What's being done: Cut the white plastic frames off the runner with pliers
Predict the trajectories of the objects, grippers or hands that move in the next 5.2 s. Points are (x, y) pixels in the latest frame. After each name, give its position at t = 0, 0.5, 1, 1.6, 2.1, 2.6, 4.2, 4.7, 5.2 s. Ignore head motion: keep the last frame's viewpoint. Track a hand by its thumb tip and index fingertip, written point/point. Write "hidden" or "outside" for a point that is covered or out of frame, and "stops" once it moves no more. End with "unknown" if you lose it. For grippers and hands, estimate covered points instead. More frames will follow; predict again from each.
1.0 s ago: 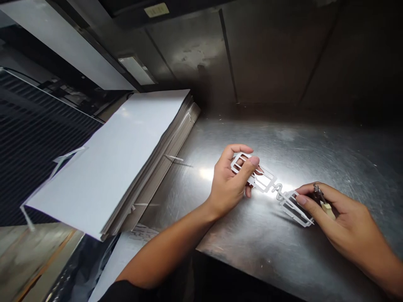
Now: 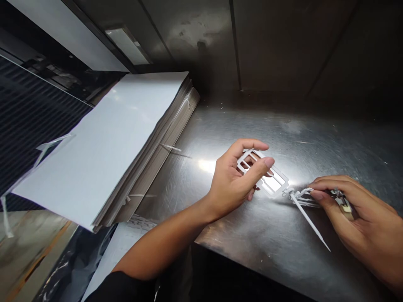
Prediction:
white plastic frame: (263, 174) (259, 172) (256, 171) (257, 165) (274, 181) (263, 172) (183, 299) hidden hidden
white plastic frame: (309, 198) (306, 207) (307, 207) (304, 194) (310, 200) (310, 200) hidden hidden (292, 213)
white plastic runner: (293, 195) (289, 193) (286, 189) (286, 187) (294, 189) (293, 189) hidden hidden (283, 177)
small metal cutting pliers: (342, 202) (338, 201) (340, 202) (346, 212) (358, 211) (352, 206) hidden hidden hidden
left hand: (279, 162)/(267, 150) (271, 158)/(259, 149) (269, 157)/(258, 150) (266, 150)/(257, 148) (278, 159)/(275, 169) (276, 153)/(259, 152) (179, 288)/(192, 271) unknown
right hand: (316, 192)/(309, 192) (311, 194)/(307, 197) (310, 195)/(309, 192) (318, 198)/(314, 197) (320, 198)/(318, 193) (318, 197)/(315, 193) unknown

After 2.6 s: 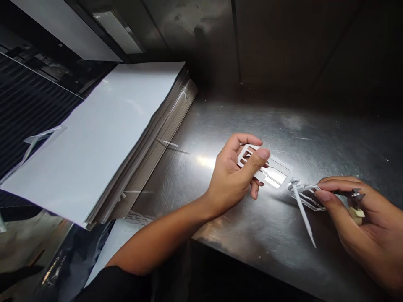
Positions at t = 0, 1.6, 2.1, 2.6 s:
white plastic frame: (264, 168) (181, 293) hidden hidden
white plastic frame: (312, 197) hidden hidden (292, 209)
white plastic runner: (294, 185) hidden hidden (285, 173)
left hand: (279, 147)/(260, 147) (177, 283)/(190, 266) unknown

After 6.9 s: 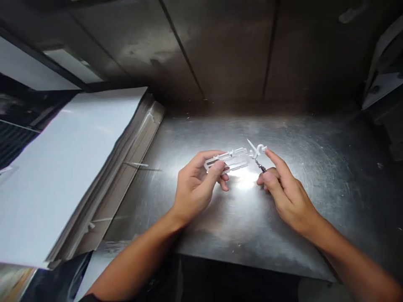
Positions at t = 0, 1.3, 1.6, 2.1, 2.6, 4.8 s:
white plastic frame: (227, 162) (228, 164) (226, 163) (228, 166) (228, 166) (197, 154)
white plastic runner: (257, 151) (259, 153) (259, 152) (261, 155) (261, 156) (264, 159)
left hand: (222, 160)/(220, 157) (224, 161)/(225, 159) (225, 160)/(226, 159) (228, 163)/(227, 161) (228, 163)/(228, 161) (195, 164)/(214, 163)
right hand: (261, 171)/(258, 150) (259, 173)/(258, 156) (260, 173)/(258, 156) (259, 172)/(256, 160) (260, 174)/(263, 151) (259, 181)/(266, 165)

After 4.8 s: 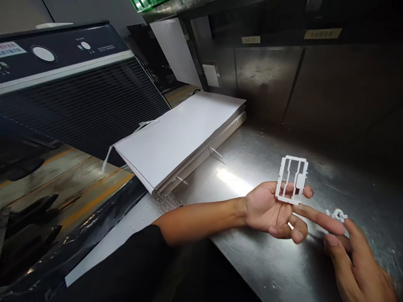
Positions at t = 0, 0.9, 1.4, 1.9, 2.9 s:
white plastic frame: (292, 180) (291, 181) (295, 182) (306, 203) (311, 209)
small metal cutting pliers: hidden hidden hidden (319, 281) (313, 273)
left hand: (287, 187)/(306, 196) (287, 189)/(308, 198) (289, 192)/(311, 204) (314, 215)/(326, 225) (317, 219)/(331, 242)
right hand: (326, 237)/(333, 221) (325, 237)/(333, 222) (319, 242)/(320, 227) (315, 270)/(306, 244) (317, 265)/(303, 234)

